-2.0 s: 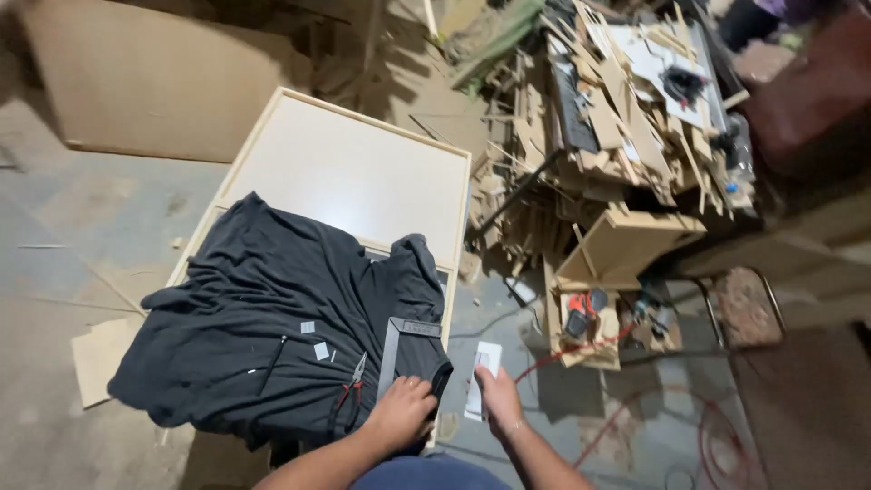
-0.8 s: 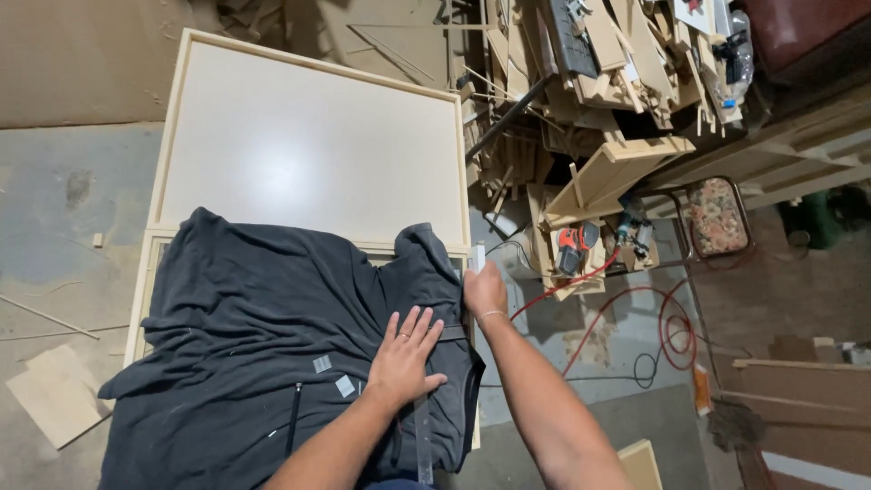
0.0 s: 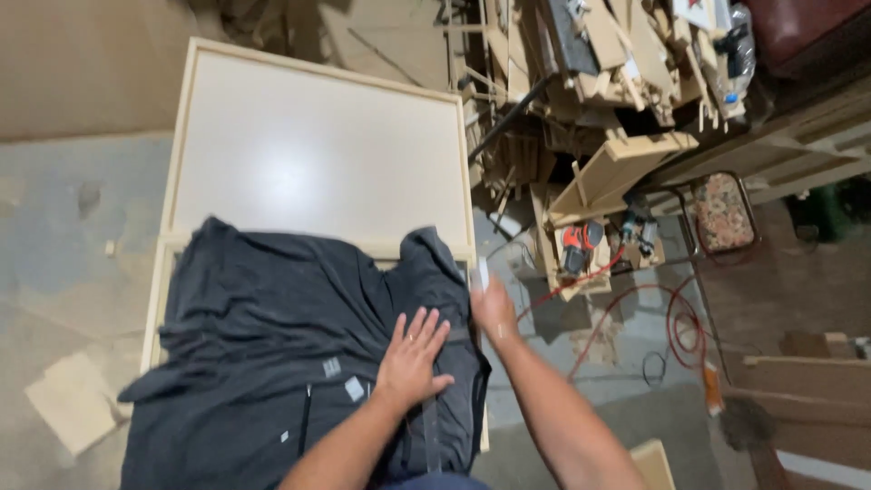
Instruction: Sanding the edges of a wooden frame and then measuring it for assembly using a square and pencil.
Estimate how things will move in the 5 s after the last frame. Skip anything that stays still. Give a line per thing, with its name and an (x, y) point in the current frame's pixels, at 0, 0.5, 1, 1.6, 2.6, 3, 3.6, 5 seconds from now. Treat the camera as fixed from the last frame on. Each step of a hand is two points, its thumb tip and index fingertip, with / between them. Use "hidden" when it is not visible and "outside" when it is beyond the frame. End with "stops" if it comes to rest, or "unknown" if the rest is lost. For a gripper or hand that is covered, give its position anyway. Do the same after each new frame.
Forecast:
white sanding block with sandpaper: (482, 280) (481, 320) (483, 338) (489, 353) (482, 272) (489, 401) (488, 414) (491, 378)
left hand: (450, 382)/(448, 323) (449, 383)/(448, 324) (438, 396)/(445, 333) (434, 397)/(442, 336) (435, 399)/(444, 337) (436, 398)/(444, 337) stops
right hand: (476, 283)/(482, 281) (479, 327)/(488, 327) (476, 344)/(487, 344) (482, 362)/(493, 361) (472, 278)/(486, 275) (482, 408)/(494, 405) (484, 424)/(492, 422) (486, 387)/(495, 384)

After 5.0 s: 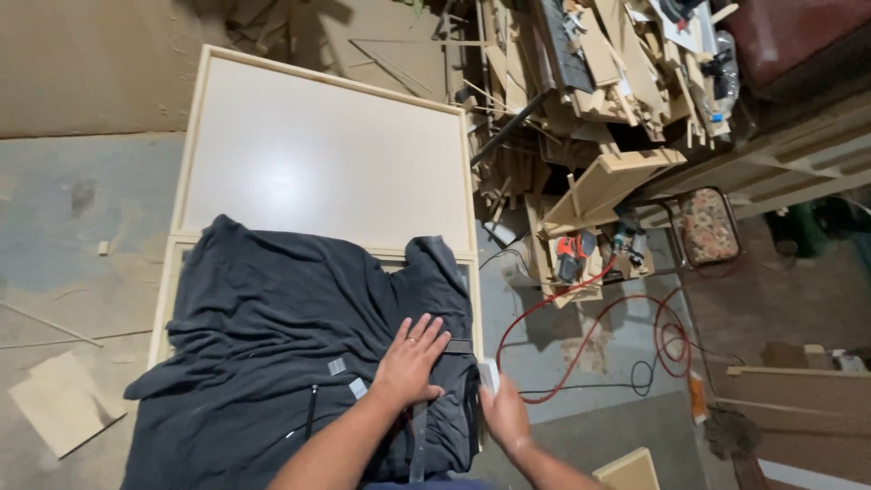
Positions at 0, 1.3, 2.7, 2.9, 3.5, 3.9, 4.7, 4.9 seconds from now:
white sanding block with sandpaper: (489, 380) (485, 376) (519, 475) (524, 475) (519, 445) (386, 393) (218, 421) (225, 433)
dark gray T-shirt: (306, 358) (306, 358) (306, 358) (306, 358) (306, 358) (306, 358) (327, 364) (330, 372)
left hand: (440, 394)/(448, 333) (454, 385)/(449, 331) outside/(481, 471) (450, 421)/(465, 391) (474, 452)/(474, 437) (386, 401)/(381, 398) (218, 430)/(189, 442) (227, 442)/(210, 439)
right hand: (484, 389)/(492, 386) (481, 385)/(485, 378) (511, 483)/(520, 484) (514, 480)/(523, 481) (509, 434)/(516, 425) (416, 361)/(416, 347) (457, 318)/(454, 290) (460, 350)/(458, 329)

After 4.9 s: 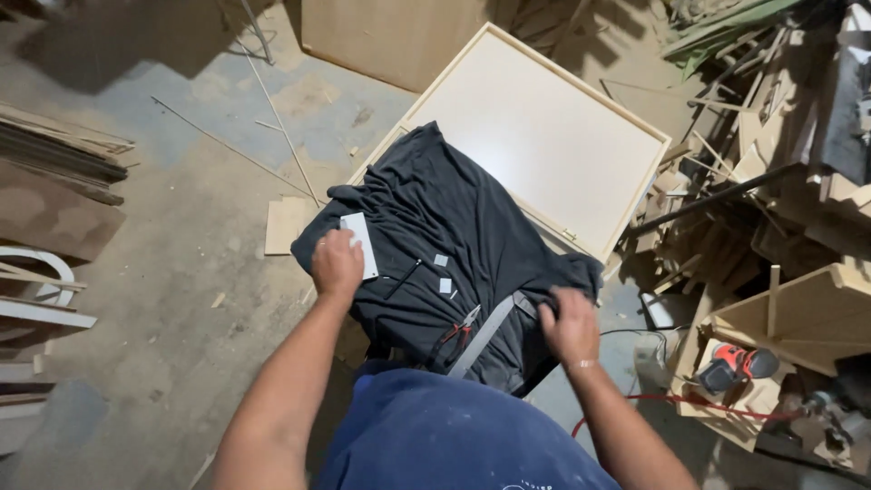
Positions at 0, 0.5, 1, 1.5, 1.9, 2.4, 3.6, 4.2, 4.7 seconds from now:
metal try square: (491, 324) (491, 324) (491, 324) (498, 314) (505, 323) (556, 351) (604, 404) (665, 404) (701, 397)
dark gray T-shirt: (438, 259) (432, 251) (435, 250) (439, 241) (439, 241) (436, 249) (428, 247) stops
left hand: (358, 246)/(352, 236) (384, 262)/(377, 261) (395, 261)/(394, 259) (388, 331)/(390, 337) (385, 334)/(384, 335) (549, 277)/(557, 267) (565, 271)/(570, 261) (584, 274)/(581, 268) (564, 250)/(568, 247)
right hand: (543, 308)/(551, 289) (453, 362)/(455, 362) (495, 335)/(504, 339) (466, 355)/(503, 325) (484, 366)/(507, 343) (554, 401)/(561, 387) (596, 455)/(605, 444) (677, 458)/(680, 443) (713, 453)/(714, 436)

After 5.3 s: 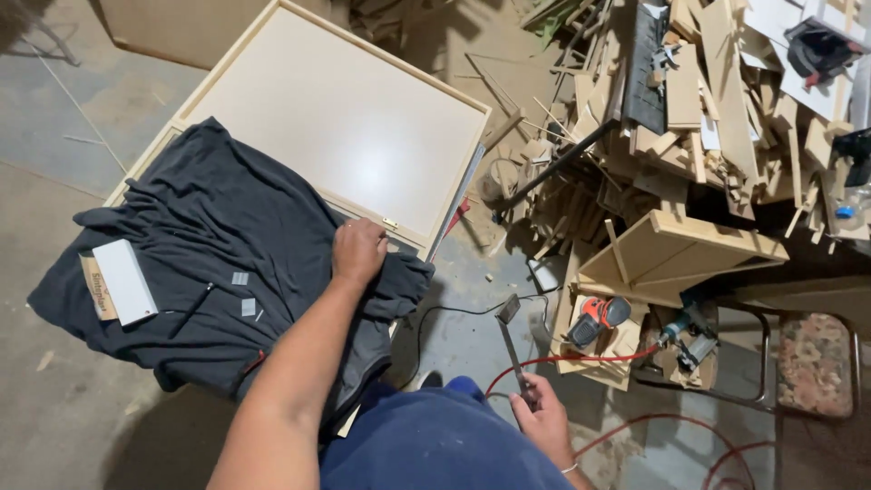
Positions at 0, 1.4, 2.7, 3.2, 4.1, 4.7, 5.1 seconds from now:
metal try square: (509, 340) (484, 305) (481, 307) (487, 308) (486, 309) (478, 306) (476, 305)
right hand: (513, 394)/(518, 378) (494, 349)/(496, 335) (492, 350)/(493, 336) (497, 352)/(499, 338) (494, 352)/(496, 338) (488, 349)/(491, 336) (486, 347)/(488, 335)

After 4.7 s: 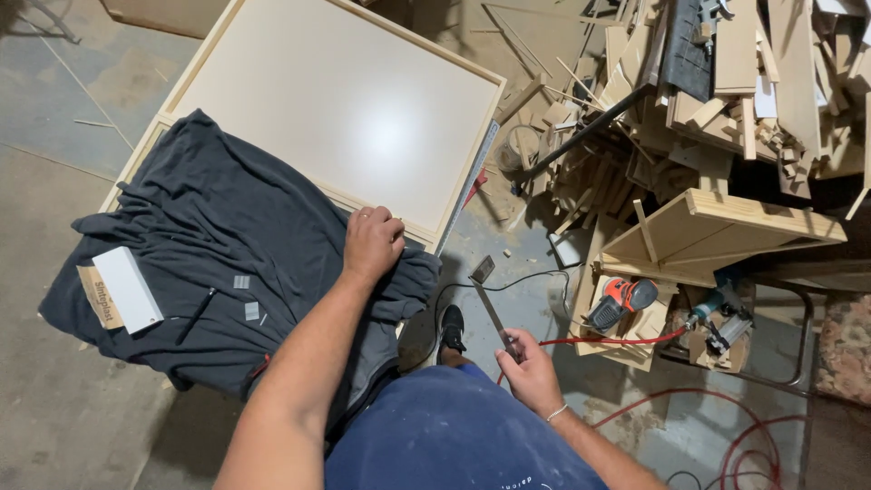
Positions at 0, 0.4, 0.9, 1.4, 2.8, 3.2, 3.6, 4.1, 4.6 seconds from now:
metal try square: (489, 305) (486, 304) (486, 305) (475, 305) (439, 291) (402, 291) (399, 298) (401, 286) (395, 298)
left hand: (397, 236)/(398, 233) (396, 233)/(395, 231) (397, 233)/(395, 230) (397, 234)/(395, 230) (402, 260)/(379, 228) (397, 296)/(366, 246) (404, 283)/(366, 243) stops
right hand: (498, 351)/(502, 336) (496, 349)/(498, 335) (496, 351)/(499, 335) (490, 351)/(492, 335) (469, 333)/(466, 304) (455, 316)/(435, 294) (453, 316)/(432, 299) (453, 309)/(433, 288) (449, 316)/(428, 296)

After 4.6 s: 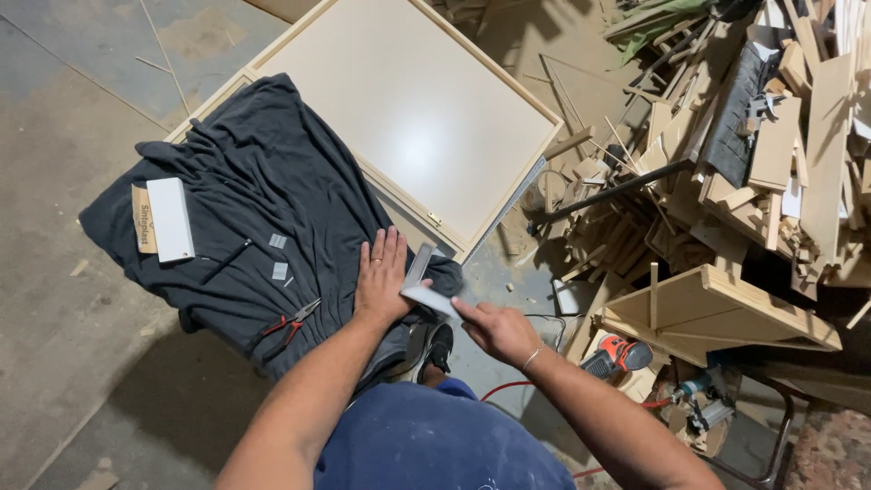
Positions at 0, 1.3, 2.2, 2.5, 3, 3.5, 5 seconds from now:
left hand: (429, 285)/(403, 236) (411, 301)/(387, 245) stops

